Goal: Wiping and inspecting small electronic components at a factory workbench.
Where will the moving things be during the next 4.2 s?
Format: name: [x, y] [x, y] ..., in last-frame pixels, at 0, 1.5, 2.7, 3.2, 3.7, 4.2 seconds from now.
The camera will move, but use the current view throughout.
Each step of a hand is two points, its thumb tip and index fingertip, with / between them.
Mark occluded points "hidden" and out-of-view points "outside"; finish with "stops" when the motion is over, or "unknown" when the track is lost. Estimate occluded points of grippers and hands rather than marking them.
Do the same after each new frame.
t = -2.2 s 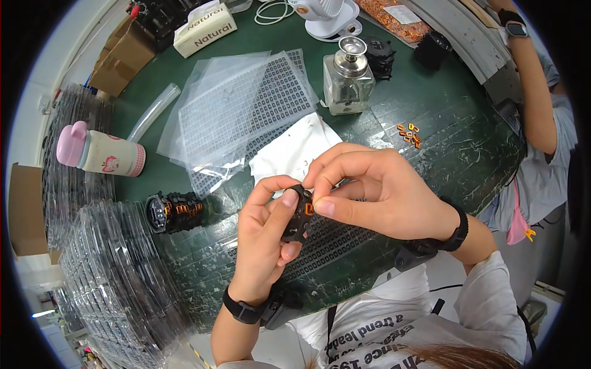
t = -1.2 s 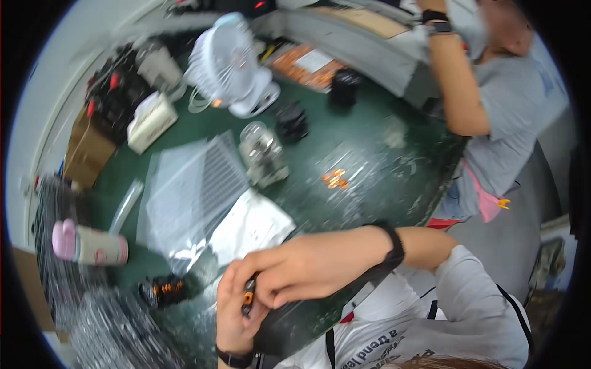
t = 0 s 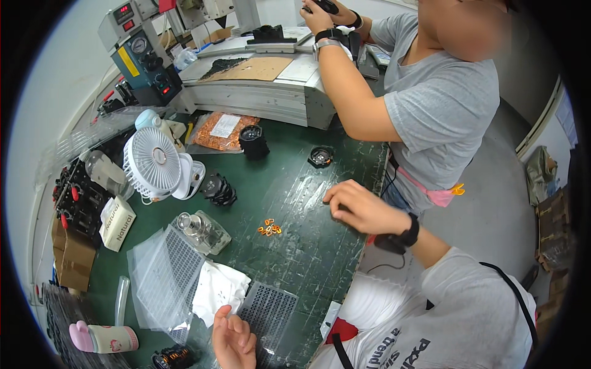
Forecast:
black watch case with orange button: [320, 157] [320, 165] hidden hidden [294, 68] [294, 68]
left hand: [222, 321]/[229, 304] [228, 318]/[233, 306] [228, 315]/[234, 303] [234, 314]/[238, 303] [203, 323]/[208, 313] [210, 320]/[216, 316]
right hand: [338, 212]/[340, 209] [337, 177]/[331, 172] [296, 145]/[290, 141] [275, 59]/[275, 55] [217, 315]/[212, 306] [222, 320]/[217, 309]

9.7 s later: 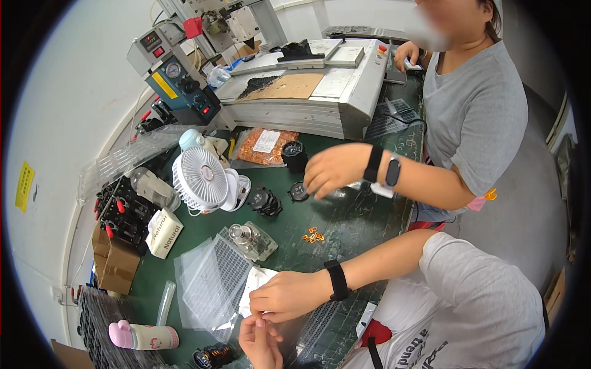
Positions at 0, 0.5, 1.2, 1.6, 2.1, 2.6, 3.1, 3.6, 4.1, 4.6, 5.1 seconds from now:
black watch case with orange button: hidden hidden hidden hidden hidden [339, 221] [339, 221] [343, 217] [327, 232] [244, 319] [263, 327]
left hand: [256, 319]/[262, 317] [254, 318]/[261, 319] [256, 320]/[261, 320] [268, 319]/[274, 319] [274, 317]/[279, 317] [249, 323]/[254, 324] [268, 320]/[267, 312] [277, 315]/[280, 307] [283, 316]/[283, 307] [239, 320]/[234, 315] [250, 321]/[256, 313]
right hand: [268, 317]/[266, 308] [267, 317]/[265, 309] [338, 244]/[322, 219] [338, 208]/[325, 194] [327, 276]/[320, 266] [262, 320]/[260, 317] [304, 294]/[298, 288] [364, 220]/[364, 216] [351, 230]/[346, 228] [257, 314]/[256, 312] [261, 300]/[264, 301]

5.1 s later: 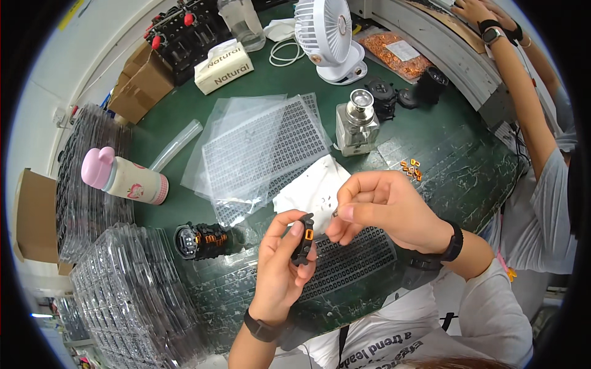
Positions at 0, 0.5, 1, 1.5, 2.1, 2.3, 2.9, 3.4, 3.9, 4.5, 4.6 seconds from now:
black watch case with orange button: [304, 239] [304, 243] [306, 244] [308, 245] [309, 243] [309, 243] [309, 245] stops
tiny black adhesive piece: [334, 215] [343, 228] [341, 235] [345, 258] [336, 264] [334, 265] [338, 236] [337, 230] [339, 229] [334, 238] [334, 235]
left hand: [293, 222]/[303, 215] [293, 225]/[304, 216] [297, 226]/[307, 219] [300, 228]/[310, 221] [299, 226]/[309, 220] [300, 226]/[308, 220] [300, 228]/[310, 221] [302, 229]/[312, 222] stops
right hand: [344, 206]/[343, 209] [348, 217]/[352, 227] [346, 221]/[353, 233] [350, 244]/[352, 249] [343, 268]/[348, 255] [343, 268]/[345, 255] [346, 231]/[341, 228] [344, 219]/[342, 226] [346, 217]/[350, 233] [346, 243]/[344, 234] [345, 241]/[343, 233]

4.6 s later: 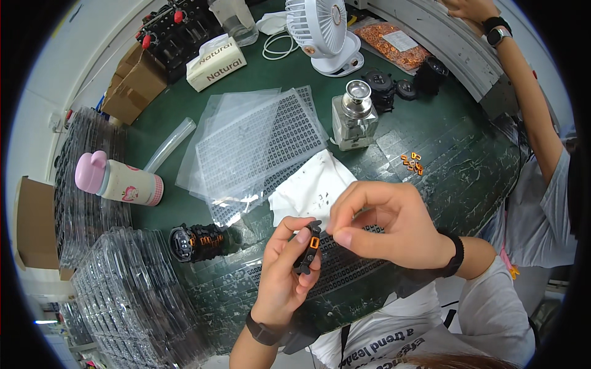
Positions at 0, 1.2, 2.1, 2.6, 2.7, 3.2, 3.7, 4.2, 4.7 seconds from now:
black watch case with orange button: [309, 247] [316, 251] [315, 249] [313, 257] [313, 257] [313, 260] [312, 261] [311, 260] [211, 250]
left hand: [299, 229]/[310, 223] [307, 231]/[314, 224] [304, 228]/[311, 222] [297, 236]/[295, 225] [295, 238]/[292, 225] [299, 243]/[293, 229] [298, 245]/[291, 231] [297, 241]/[297, 226] [200, 237]/[193, 225]
right hand: [342, 241]/[340, 233] [338, 249]/[338, 243] [335, 256]/[343, 247] [338, 271]/[354, 248] [340, 270]/[351, 246] [337, 270]/[356, 245] [337, 276]/[350, 249] [335, 280]/[343, 251] [352, 229]/[340, 223]

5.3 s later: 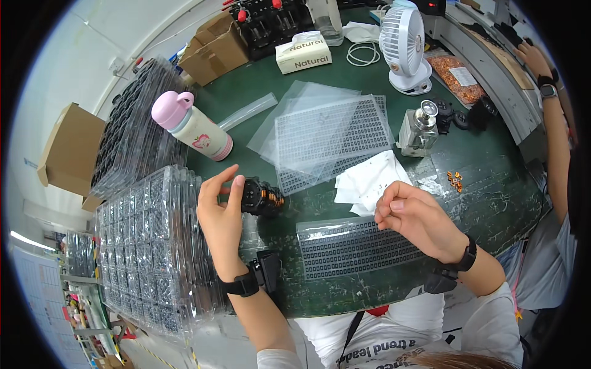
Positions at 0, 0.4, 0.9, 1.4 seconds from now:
left hand: [246, 180]/[236, 168] [263, 203]/[239, 173] [261, 198]/[236, 176] [257, 193]/[230, 178]

